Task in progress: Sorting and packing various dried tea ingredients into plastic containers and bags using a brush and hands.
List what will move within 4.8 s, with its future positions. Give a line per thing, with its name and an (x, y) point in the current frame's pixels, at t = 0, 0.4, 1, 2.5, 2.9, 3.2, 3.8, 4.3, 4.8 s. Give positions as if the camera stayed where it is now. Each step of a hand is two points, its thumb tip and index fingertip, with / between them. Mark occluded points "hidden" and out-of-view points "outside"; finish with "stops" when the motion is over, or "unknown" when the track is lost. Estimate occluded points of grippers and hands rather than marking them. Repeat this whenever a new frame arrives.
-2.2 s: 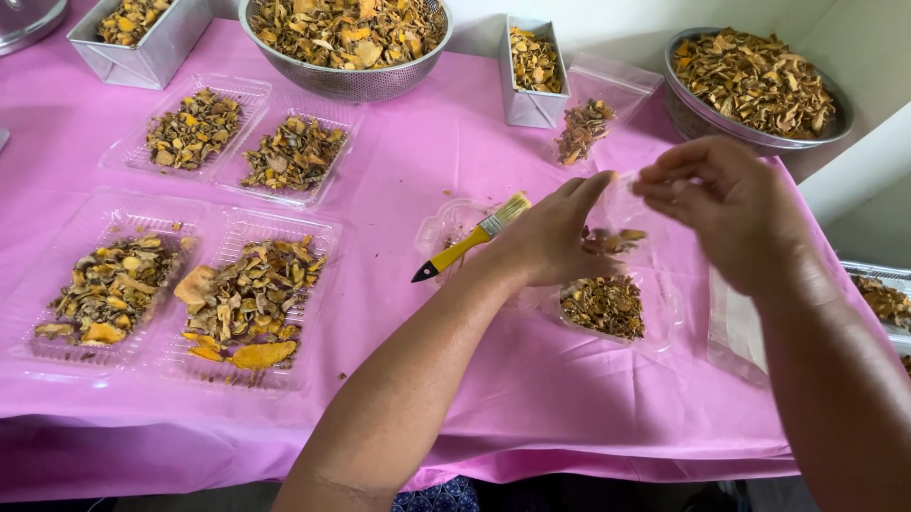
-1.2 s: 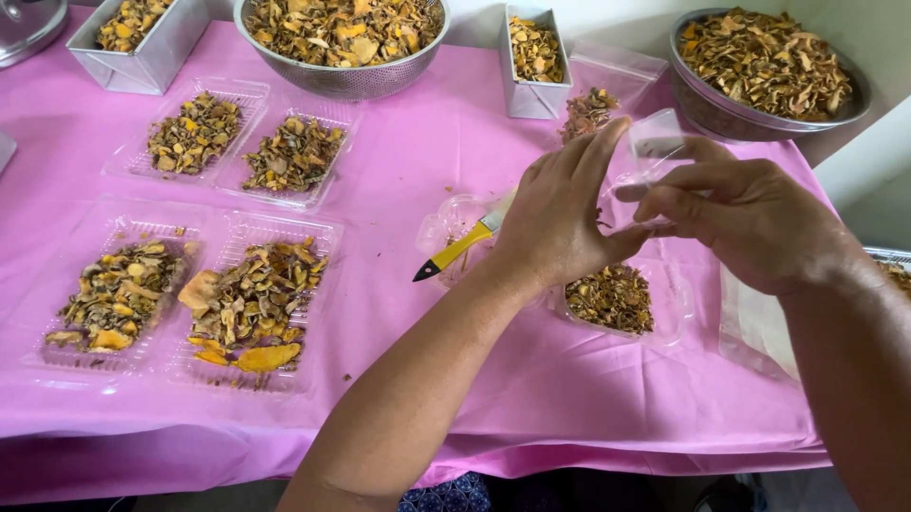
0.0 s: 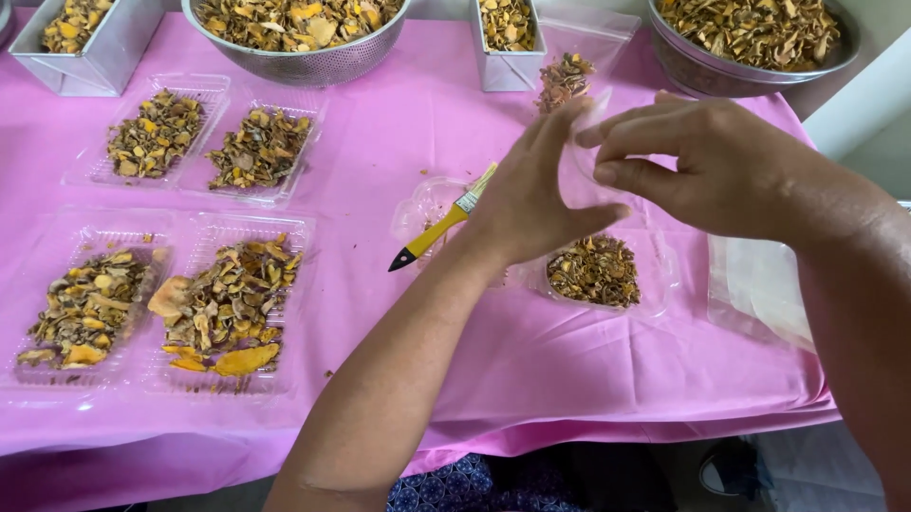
clear zip bag with dried tea: (587, 164) (568, 150) (572, 162) (584, 198) (585, 194) (585, 188) (539, 118) (541, 134) (524, 126)
pinch of dried tea pieces: hidden hidden hidden (621, 180) (603, 190) (575, 200) hidden hidden hidden
left hand: (629, 213)/(583, 98) (590, 209)/(555, 78) (567, 219)/(570, 96) (577, 250)/(574, 159) (591, 255)/(581, 149) (608, 242)/(581, 133) (574, 139)/(536, 71) (588, 128)/(525, 78) (571, 101)/(501, 77)
right hand: (604, 175)/(610, 185) (584, 267)/(574, 240) (562, 279)/(543, 253) (605, 194)/(610, 167) (608, 201)/(610, 164) (612, 174)/(609, 142) (603, 216)/(621, 152) (559, 248)/(572, 249) (569, 237)/(558, 215)

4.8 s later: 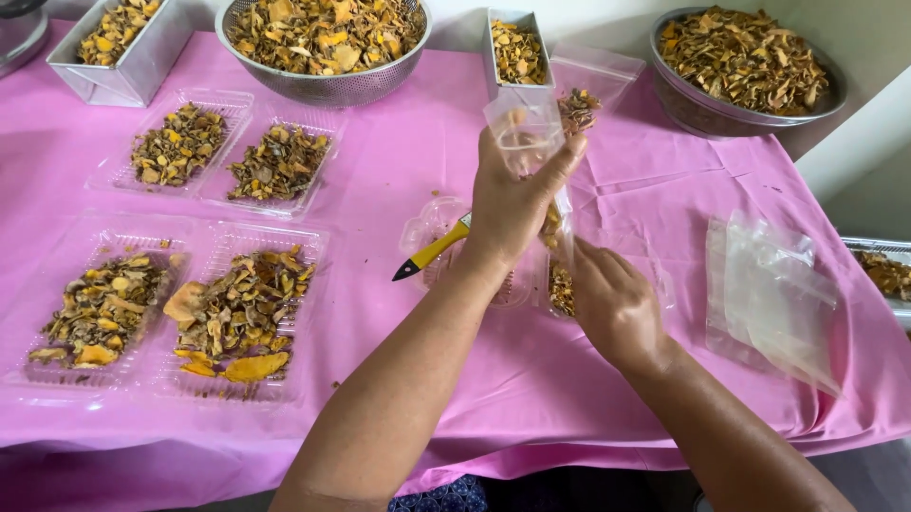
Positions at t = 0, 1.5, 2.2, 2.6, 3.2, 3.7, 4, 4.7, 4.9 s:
clear zip bag with dried tea: (535, 156) (581, 173) (576, 186) (571, 190) (576, 223) (577, 216) (581, 217) (555, 156) (567, 157)
pinch of dried tea pieces: hidden hidden hidden (606, 239) (619, 199) (604, 206) hidden hidden hidden
left hand: (582, 137)/(515, 111) (614, 232)/(578, 102) (578, 233)/(587, 128) (570, 246)/(572, 135) (563, 267)/(578, 184) (577, 263)/(580, 172) (581, 266)/(583, 173) (592, 190)/(543, 91) (600, 202)/(552, 96)
right hand: (574, 262)/(564, 241) (608, 315)/(575, 268) (595, 291)/(579, 273) (611, 252)/(602, 228) (623, 211)/(623, 183) (603, 219)/(606, 193) (610, 207)/(603, 179) (560, 306)/(543, 275) (560, 305)/(542, 285)

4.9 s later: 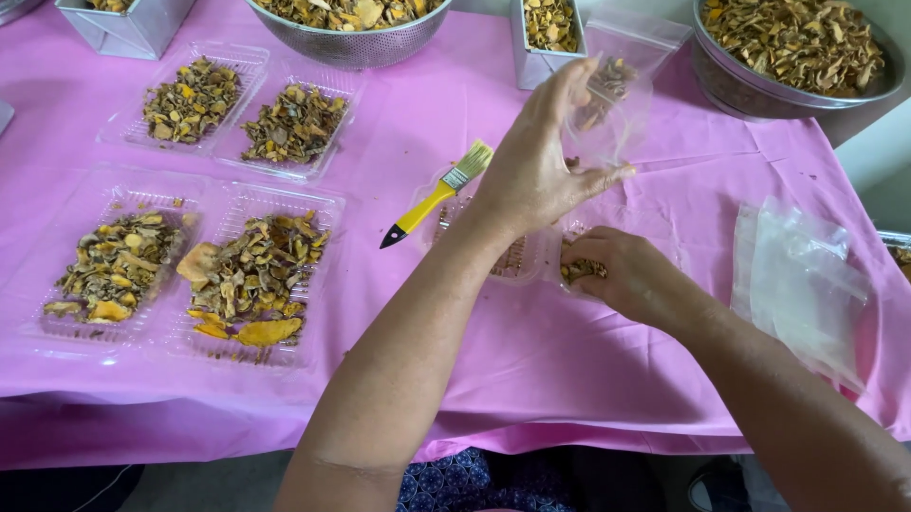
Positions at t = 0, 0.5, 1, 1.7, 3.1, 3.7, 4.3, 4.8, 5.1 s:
clear zip bag with dried tea: (601, 128) (593, 139) (592, 203) (600, 229) (574, 123) (617, 152) (610, 143) stops
pinch of dried tea pieces: hidden (608, 244) (659, 224) (611, 226) hidden hidden hidden hidden hidden
left hand: (633, 178)/(590, 60) (602, 193)/(590, 83) (571, 238)/(589, 160) (574, 252)/(600, 195) (621, 156)/(567, 42) (651, 217)/(625, 86) (635, 203)/(602, 74) stops
right hand: (578, 286)/(560, 264) (594, 260)/(586, 239) (668, 235)/(659, 203) (619, 223)/(637, 209) (626, 385)/(583, 372) (692, 113)/(684, 109) (648, 293)/(626, 248) (607, 280)/(593, 261) (613, 270)/(591, 253)

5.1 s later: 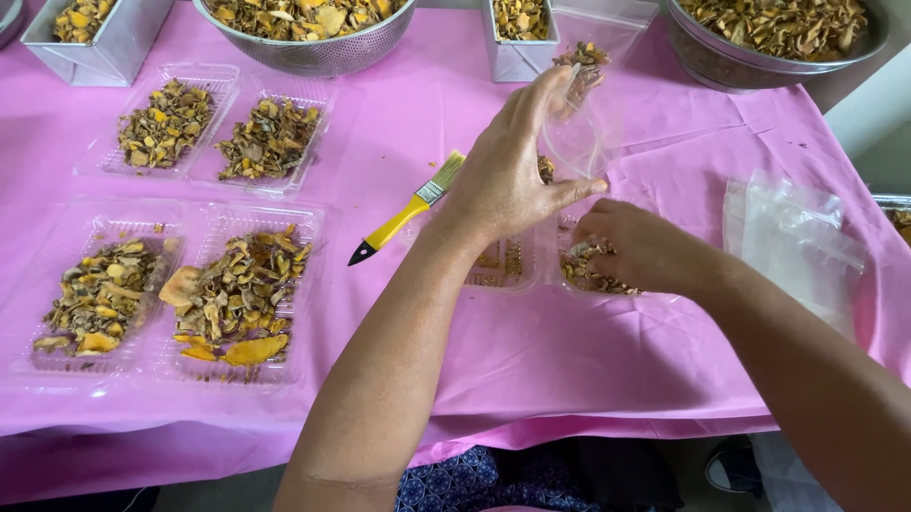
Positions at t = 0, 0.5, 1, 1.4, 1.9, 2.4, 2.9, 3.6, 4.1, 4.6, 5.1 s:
clear zip bag with dried tea: (574, 135) (575, 144) (575, 146) (573, 150) (575, 148) (575, 151) (576, 150) (580, 158) (581, 173) (590, 171) (589, 164)
pinch of dried tea pieces: hidden hidden hidden hidden hidden hidden hidden (611, 259) (663, 186) (631, 136) hidden
left hand: (605, 193)/(562, 69) (603, 196)/(566, 73) (601, 198)/(570, 77) (599, 200)/(570, 82) (599, 201)/(571, 82) (595, 203)/(574, 86) (591, 205)/(577, 89) (588, 211)/(588, 90) (568, 213)/(587, 107) (578, 218)/(586, 114) (589, 210)/(582, 107)
right hand: (598, 259)/(575, 243) (634, 225)/(604, 215) (633, 231)/(608, 235) (600, 233)/(561, 224) (618, 219)/(599, 228) (615, 260)/(585, 235) (627, 280)/(581, 236) (617, 257)/(594, 248) (664, 189)/(672, 152) (612, 152)/(637, 110) (626, 139)/(620, 95)

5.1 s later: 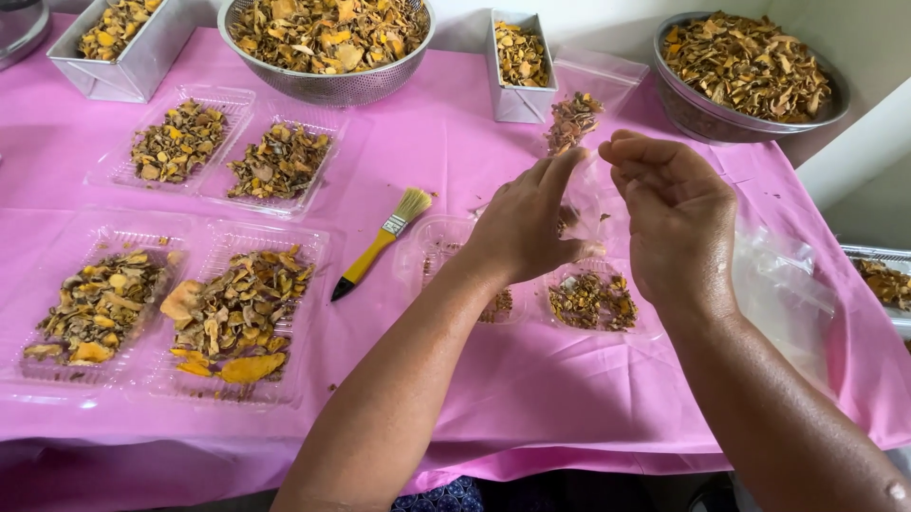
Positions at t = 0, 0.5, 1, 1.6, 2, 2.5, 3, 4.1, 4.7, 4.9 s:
clear zip bag with dried tea: (587, 206) (536, 160) (562, 171) (568, 175) (570, 176) (570, 173) (568, 169) (580, 217) stops
left hand: (585, 248)/(581, 154) (587, 186)/(531, 99) (601, 205)/(556, 107) (606, 209)/(557, 105) (609, 211)/(558, 104) (611, 215)/(556, 103) (600, 218)/(561, 101) (573, 270)/(578, 171) (581, 265)/(578, 172) (586, 263)/(579, 166)
right hand: (622, 186)/(618, 148) (701, 168)/(697, 142) (593, 282)/(568, 263) (594, 296)/(578, 285) (609, 290)/(580, 268) (593, 311)/(564, 262) (601, 314)/(544, 281) (615, 198)/(617, 175) (617, 185)/(599, 174) (611, 192)/(601, 169)

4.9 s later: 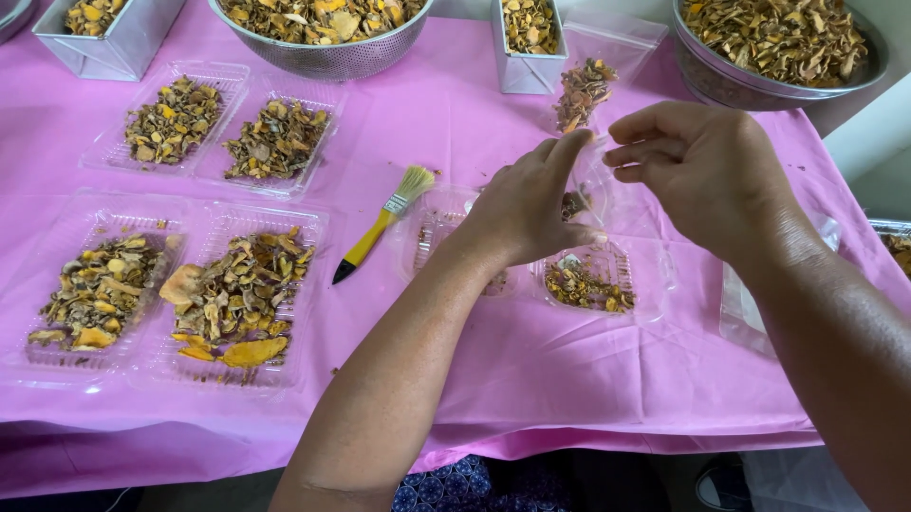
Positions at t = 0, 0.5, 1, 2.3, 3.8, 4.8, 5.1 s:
clear zip bag with dried tea: (589, 188) (574, 157) (570, 145) (573, 148) (581, 174) (560, 143) (554, 137)
clear clamshell container with fine dried tea: (532, 257) (532, 257) (530, 260) (533, 251) (534, 245) (547, 241) (548, 241)
left hand: (596, 241)/(589, 137) (609, 210)/(569, 91) (606, 194)/(557, 77) (606, 198)/(564, 83) (586, 218)/(588, 121) (610, 172)/(542, 70) (604, 162)/(529, 61)
right hand: (625, 165)/(613, 139) (623, 226)/(614, 214) (572, 286)/(553, 278) (612, 295)/(567, 278) (609, 156)/(603, 135) (630, 261)/(615, 257) (629, 278)/(619, 290)

